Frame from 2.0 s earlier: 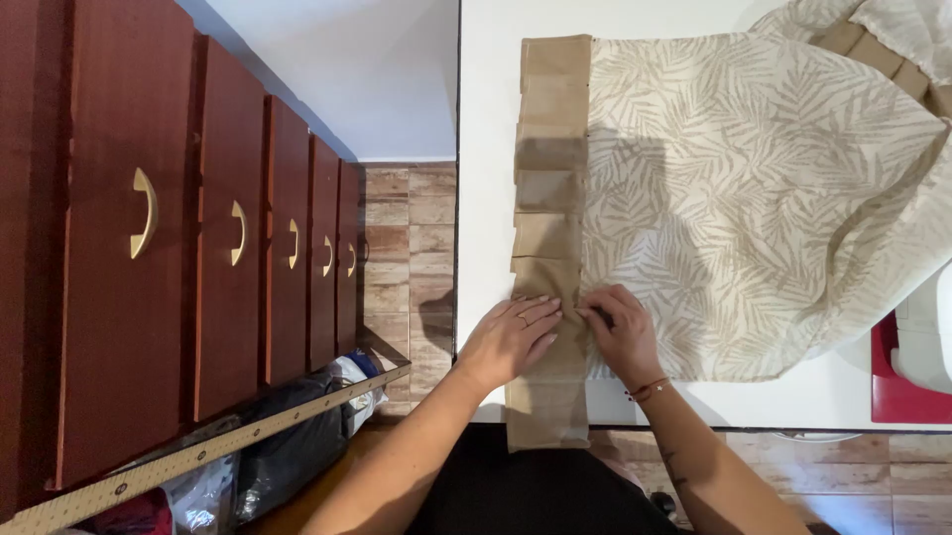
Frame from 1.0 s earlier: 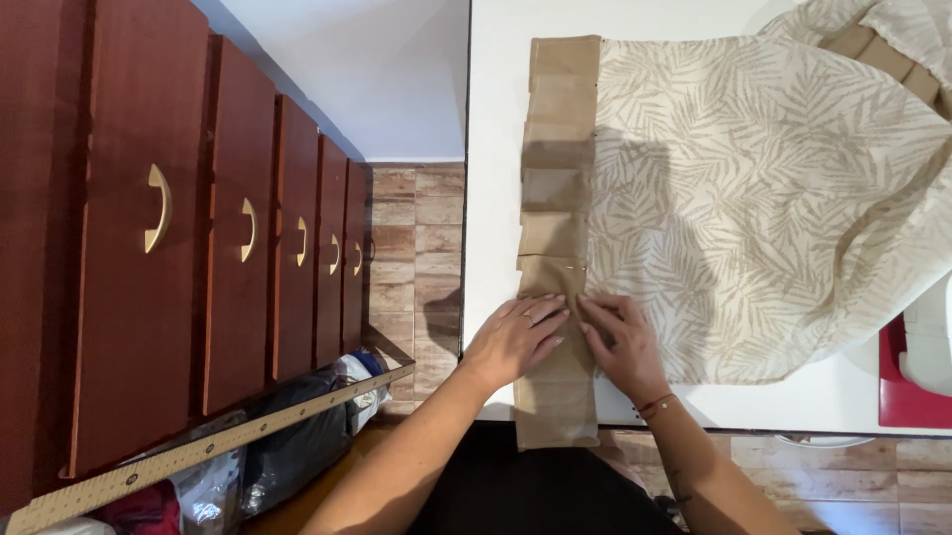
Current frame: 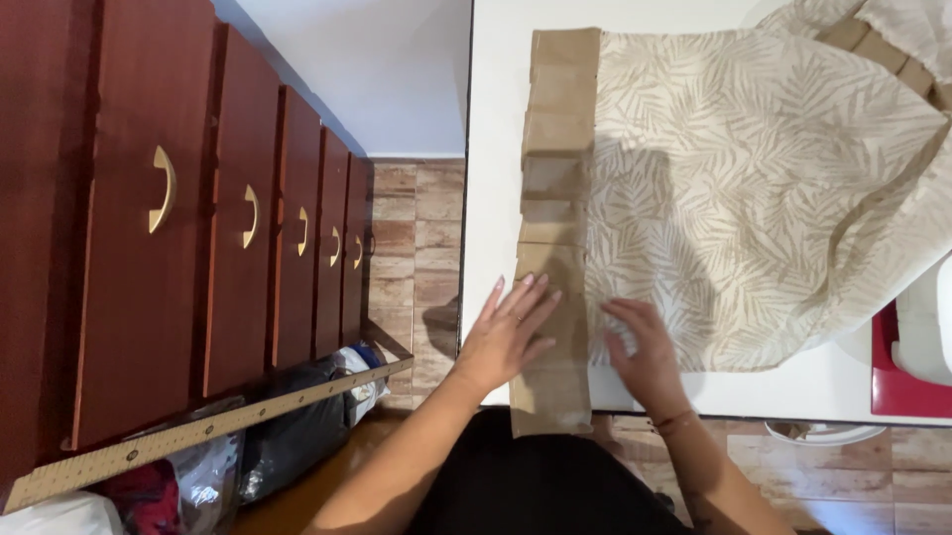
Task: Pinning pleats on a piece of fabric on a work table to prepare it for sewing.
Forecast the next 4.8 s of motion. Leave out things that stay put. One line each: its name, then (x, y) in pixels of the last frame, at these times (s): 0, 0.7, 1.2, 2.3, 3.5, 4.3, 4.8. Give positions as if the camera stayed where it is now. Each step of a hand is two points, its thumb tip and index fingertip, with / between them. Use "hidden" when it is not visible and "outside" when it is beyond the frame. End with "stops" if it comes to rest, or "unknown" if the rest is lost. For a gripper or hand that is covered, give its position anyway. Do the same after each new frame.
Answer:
left hand: (559, 340)/(561, 294) (533, 383)/(525, 331) (531, 370)/(530, 346) (525, 319)/(515, 315) (561, 339)/(574, 324) (561, 347)/(573, 328) (562, 348)/(574, 329)
right hand: (608, 331)/(603, 302) (582, 379)/(587, 360) (579, 367)/(580, 348) (579, 321)/(583, 324) (582, 366)/(590, 351) (580, 367)/(587, 352) (579, 376)/(581, 365)

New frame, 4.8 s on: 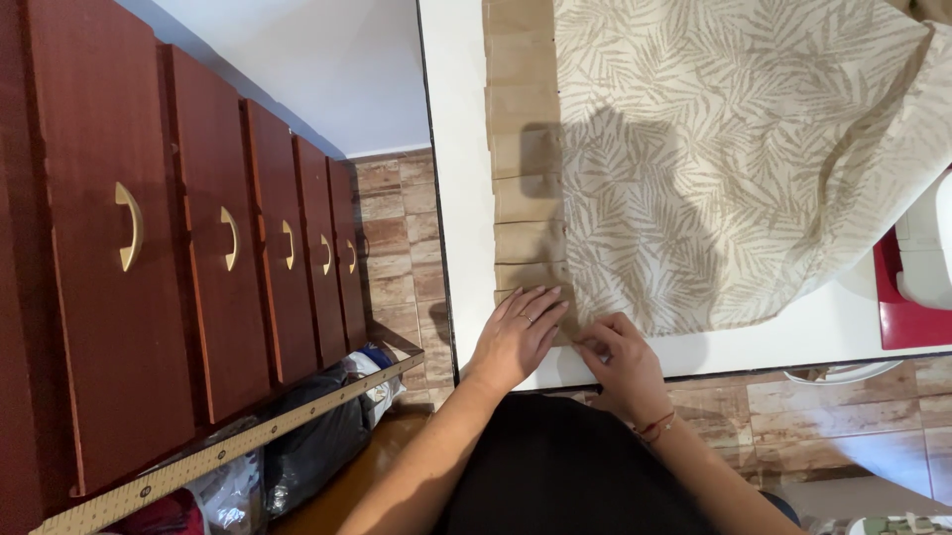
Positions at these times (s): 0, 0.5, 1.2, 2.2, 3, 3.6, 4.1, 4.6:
left hand: (556, 327)/(565, 305) (554, 337)/(565, 318) (553, 346)/(556, 333) (520, 337)/(516, 318) (510, 303)/(500, 309) (511, 306)/(504, 304) (544, 324)/(560, 312) (542, 329)/(562, 313)
right hand: (578, 352)/(579, 341) (579, 360)/(579, 355) (582, 410)/(585, 409) (565, 327)/(568, 309) (569, 306)/(579, 305) (566, 307)/(580, 307) (565, 305)/(581, 296) (571, 365)/(589, 342)

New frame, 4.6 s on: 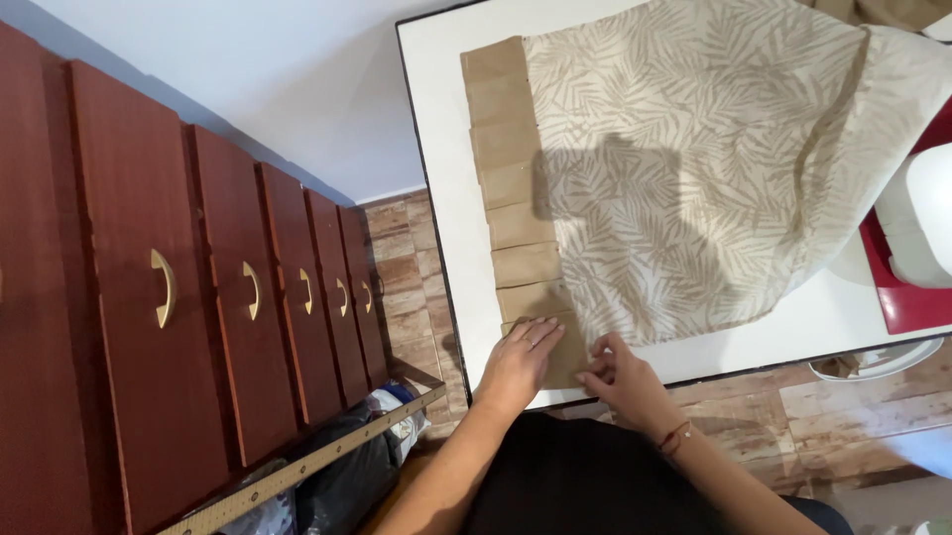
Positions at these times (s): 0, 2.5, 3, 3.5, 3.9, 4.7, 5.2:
cream leaf-print fabric with tan ruffle: (741, 160) (719, 150) (748, 148) (751, 169) (743, 180) stops
right hand: (579, 380)/(594, 356) outside outside (761, 141)/(709, 94) (749, 142)/(743, 171) (751, 269)/(735, 256) (598, 382)/(596, 371)

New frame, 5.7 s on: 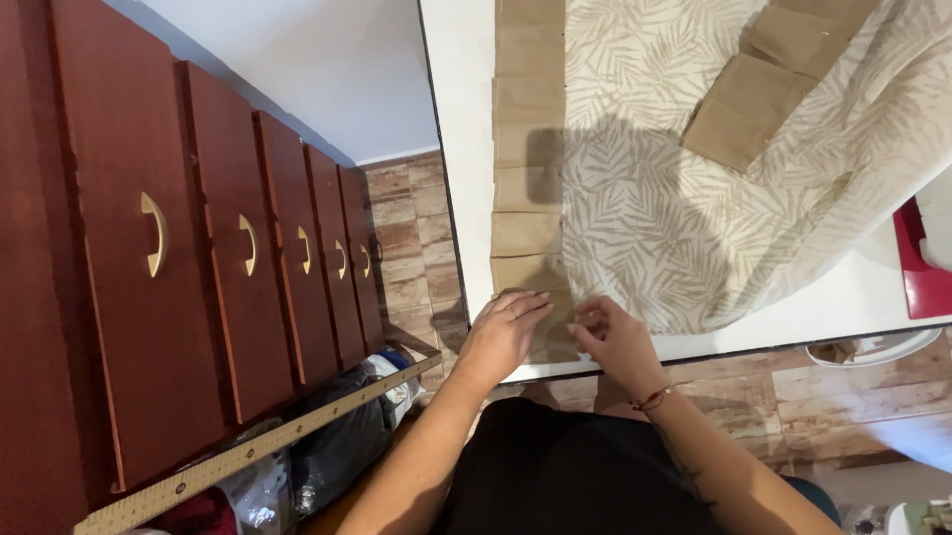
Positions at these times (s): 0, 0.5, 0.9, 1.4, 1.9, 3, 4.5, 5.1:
left hand: (533, 320)/(552, 309) (531, 318)/(548, 310) (533, 318)/(550, 312) (546, 333)/(576, 321) (562, 310)/(571, 294) (560, 277)/(546, 241) stops
right hand: (573, 328)/(582, 314) (568, 356)/(577, 340) (569, 362)/(577, 351) (696, 302)/(700, 289) (579, 284)/(575, 275) (611, 236)/(605, 227) (674, 219)/(682, 212) (670, 216)/(678, 210)

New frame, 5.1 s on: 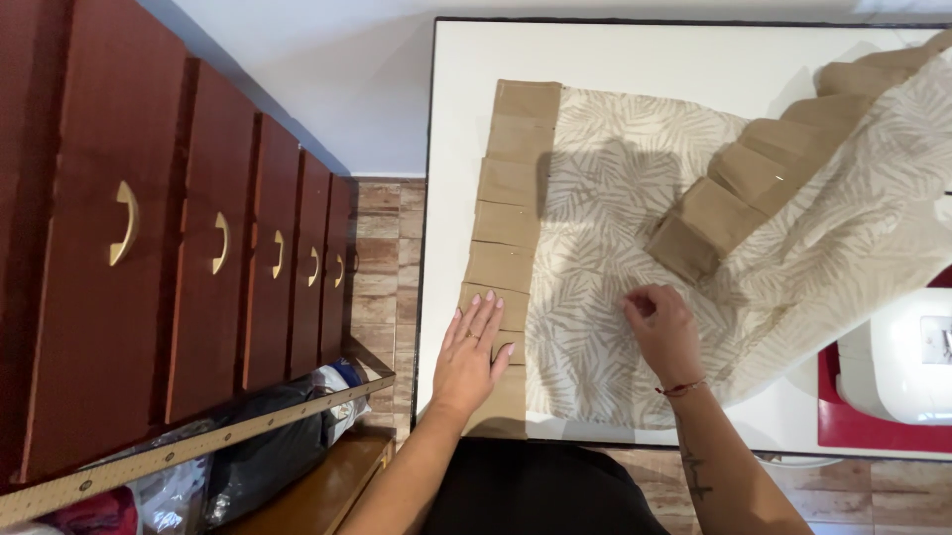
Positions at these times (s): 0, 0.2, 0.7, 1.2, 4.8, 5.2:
cream leaf-print fabric with tan ruffle: (721, 257) (721, 257) (729, 257) (716, 259) (665, 260) (665, 260)
left hand: (512, 346)/(502, 303) (516, 332)/(508, 301) (523, 315)/(519, 281) (674, 243)/(660, 223) unknown
right hand: (622, 306)/(630, 301) (567, 293)/(568, 283) (675, 226)/(706, 199) (903, 54)/(942, 34) (691, 269)/(664, 272) (571, 145)/(554, 114)

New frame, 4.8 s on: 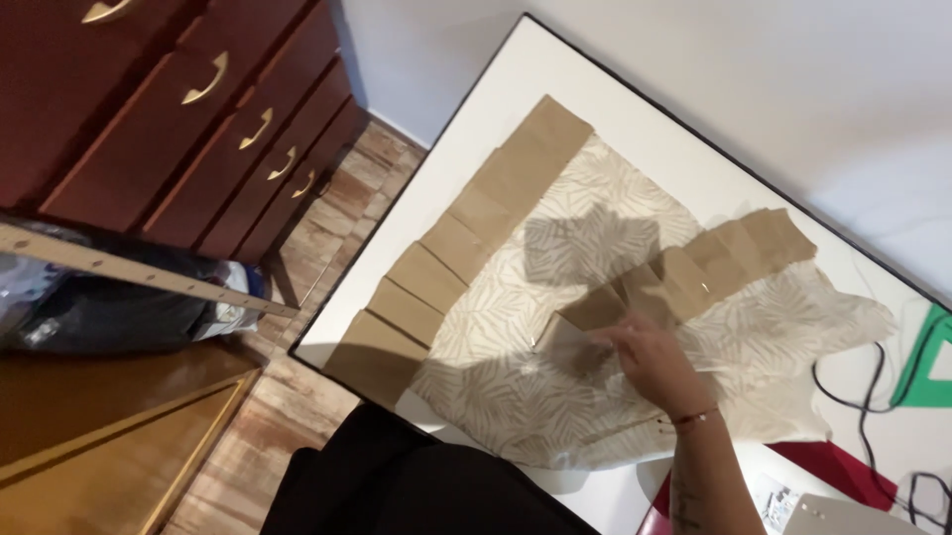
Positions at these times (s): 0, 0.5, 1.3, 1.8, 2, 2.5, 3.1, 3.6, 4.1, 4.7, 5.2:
right hand: (612, 347)/(590, 339) (573, 192)/(574, 159) (537, 223)/(515, 210) (514, 251)/(492, 236) (494, 267)/(471, 257) (463, 302)/(442, 297) (439, 338)/(410, 333) (431, 366)/(420, 351) (407, 397)/(416, 383) (393, 391)/(403, 387) (358, 404)/(371, 415)

